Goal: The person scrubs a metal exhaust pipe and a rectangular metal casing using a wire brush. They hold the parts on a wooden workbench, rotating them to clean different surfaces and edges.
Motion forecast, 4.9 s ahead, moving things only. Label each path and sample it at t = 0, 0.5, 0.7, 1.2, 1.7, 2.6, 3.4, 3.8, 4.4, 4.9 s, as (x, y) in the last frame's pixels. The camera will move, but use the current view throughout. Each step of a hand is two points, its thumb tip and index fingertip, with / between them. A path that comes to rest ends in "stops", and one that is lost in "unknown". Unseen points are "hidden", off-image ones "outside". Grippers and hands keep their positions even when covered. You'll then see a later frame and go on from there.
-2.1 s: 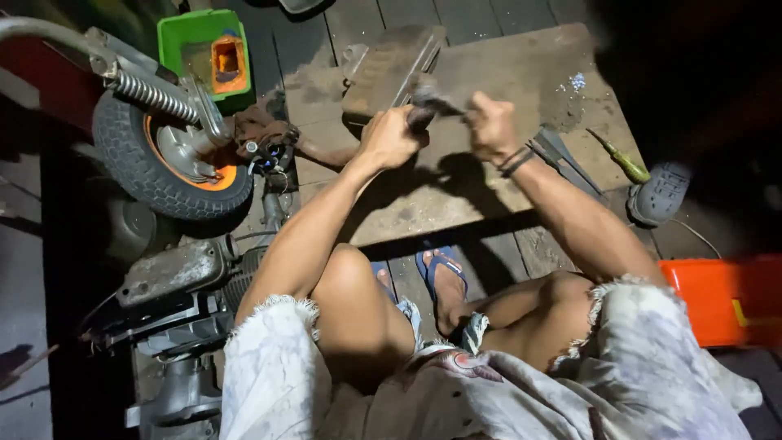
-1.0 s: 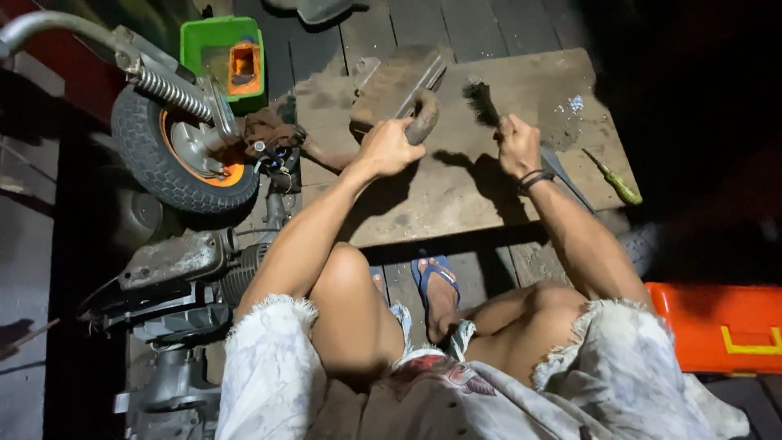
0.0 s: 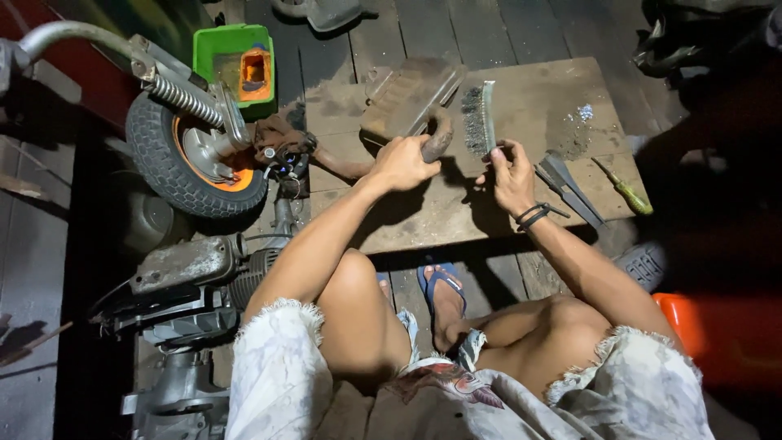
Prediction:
rusty exhaust muffler with curved pipe: (413, 108) (413, 109) (412, 109) (413, 109) (414, 110) (423, 135) (425, 134) (423, 148) (423, 140) (422, 140)
wire brush with red handle: (489, 137) (494, 138) (491, 141) (503, 137) (511, 141) (512, 140) (490, 158) (478, 160) (515, 139) (506, 138)
left hand: (440, 171)/(427, 162) (441, 172)/(429, 164) (443, 173)/(429, 163) (444, 175)/(431, 164) (446, 177)/(432, 166) (455, 210)/(446, 190) (433, 213)/(426, 189) (407, 226)/(403, 200) (370, 161)/(365, 146) (332, 151)/(327, 121)
right hand: (496, 150)/(495, 144) (500, 149)/(497, 142) (492, 152)/(496, 145) (504, 149)/(510, 147) (507, 153)/(518, 147) (511, 150)/(517, 149) (493, 169)/(495, 160) (483, 170)/(485, 162) (515, 151)/(516, 146) (507, 153)/(508, 140)

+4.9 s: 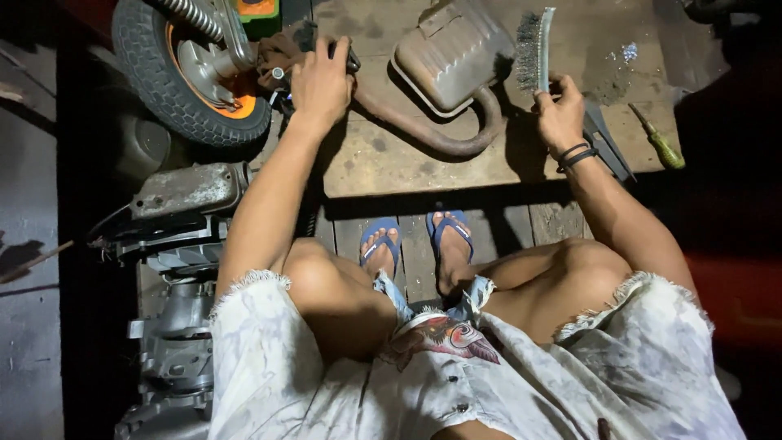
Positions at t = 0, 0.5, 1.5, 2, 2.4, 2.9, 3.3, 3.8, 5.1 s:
wire brush with red handle: (541, 73) (547, 75) (515, 96) (518, 97) (540, 95) (539, 106) stops
left hand: (348, 75)/(344, 38) (353, 89)/(337, 58) (383, 103)/(378, 84) (367, 107)/(359, 87) (367, 109)/(362, 91) (419, 118)/(419, 103) (452, 122)/(451, 103) (441, 119)/(437, 102) (377, 88)/(364, 51)
right hand: (540, 92)/(543, 77) (545, 95)/(546, 80) (516, 105)/(520, 92) (515, 101)/(519, 85) (533, 101)/(538, 86) (531, 129)/(539, 104) (601, 114)/(609, 127) (570, 156)/(576, 138) (500, 13)/(506, 17)

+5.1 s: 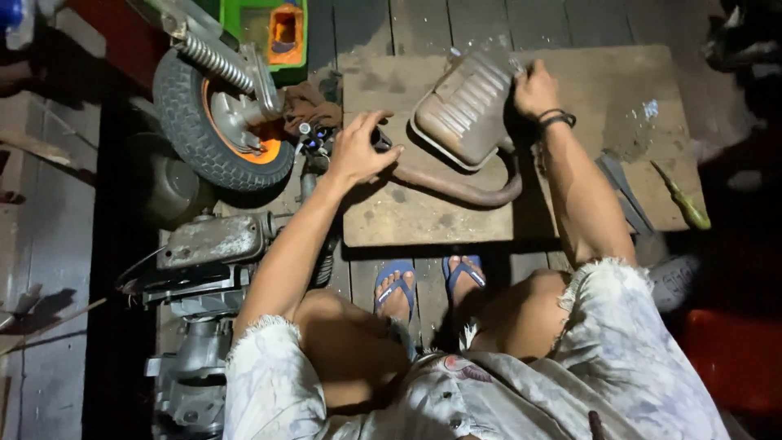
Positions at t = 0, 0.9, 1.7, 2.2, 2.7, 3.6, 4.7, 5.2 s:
rusty exhaust muffler with curved pipe: (464, 120) (467, 149) (460, 158) (457, 158) stops
small piece of sandpaper: (518, 68) (518, 105) (467, 99) (464, 95) stops
left hand: (401, 148)/(390, 113) (372, 162)/(379, 138) (376, 165)/(373, 146) stops
right hand: (521, 71)/(527, 74) (525, 110)/(535, 112) (475, 103)/(476, 94) (465, 97)/(481, 108) (475, 96)/(484, 106) (466, 98)/(481, 107) (461, 88)/(472, 103) (454, 104)/(479, 95)

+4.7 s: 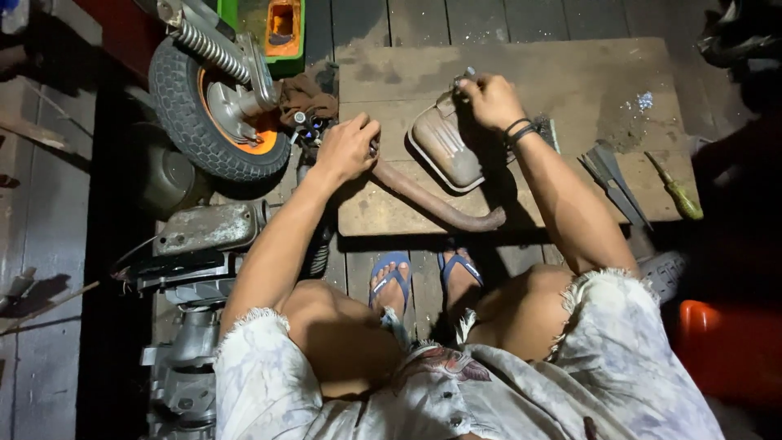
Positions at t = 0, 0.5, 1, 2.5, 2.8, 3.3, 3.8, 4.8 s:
right hand: (460, 80)/(470, 96) (452, 96)/(477, 87) (459, 96)/(476, 83) (462, 81)/(470, 94) (467, 92)/(473, 90) (470, 83)/(471, 89) (460, 92)/(466, 95) (452, 94)/(473, 87)

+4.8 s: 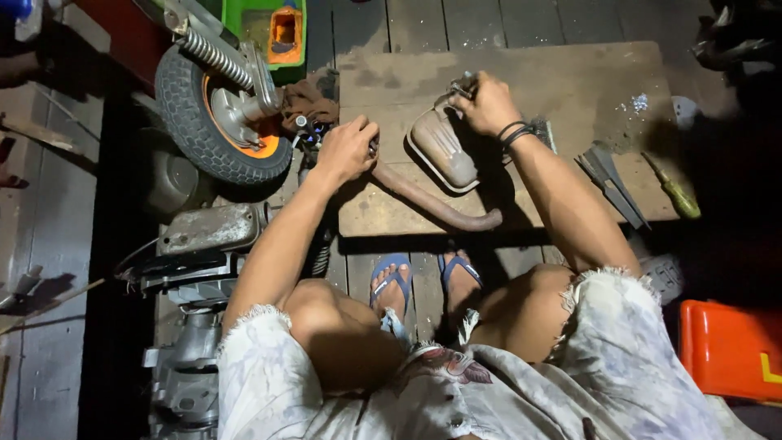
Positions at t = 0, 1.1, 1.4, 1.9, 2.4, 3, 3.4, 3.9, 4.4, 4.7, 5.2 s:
right hand: (449, 99)/(470, 92) (461, 90)/(474, 109) (456, 91)/(470, 90) (475, 90)/(474, 93) (463, 91)/(474, 93) (466, 91)/(478, 99) (489, 80)/(501, 89) (463, 86)/(475, 95) (459, 94)/(471, 90) (460, 90)/(470, 93) (448, 98)/(462, 97)

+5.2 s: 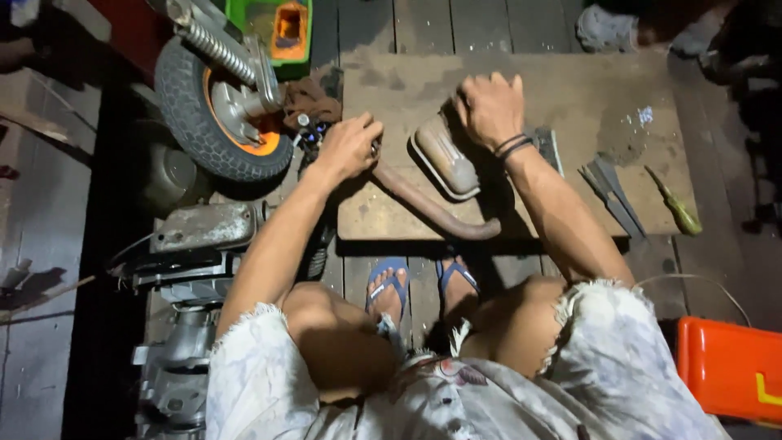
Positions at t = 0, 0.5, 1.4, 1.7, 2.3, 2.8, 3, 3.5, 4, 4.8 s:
small piece of sandpaper: hidden hidden (461, 93) (457, 80) (457, 93) (460, 101) (458, 90) (466, 85) (474, 80) (470, 87)
right hand: (454, 98)/(467, 98) (464, 96)/(474, 97) (461, 106)/(470, 107) (464, 90)/(473, 92) (453, 98)/(464, 95) (464, 118)/(468, 108) (460, 101)/(465, 104) (464, 86)/(481, 87) (475, 79)/(486, 88) (471, 91)/(478, 101)

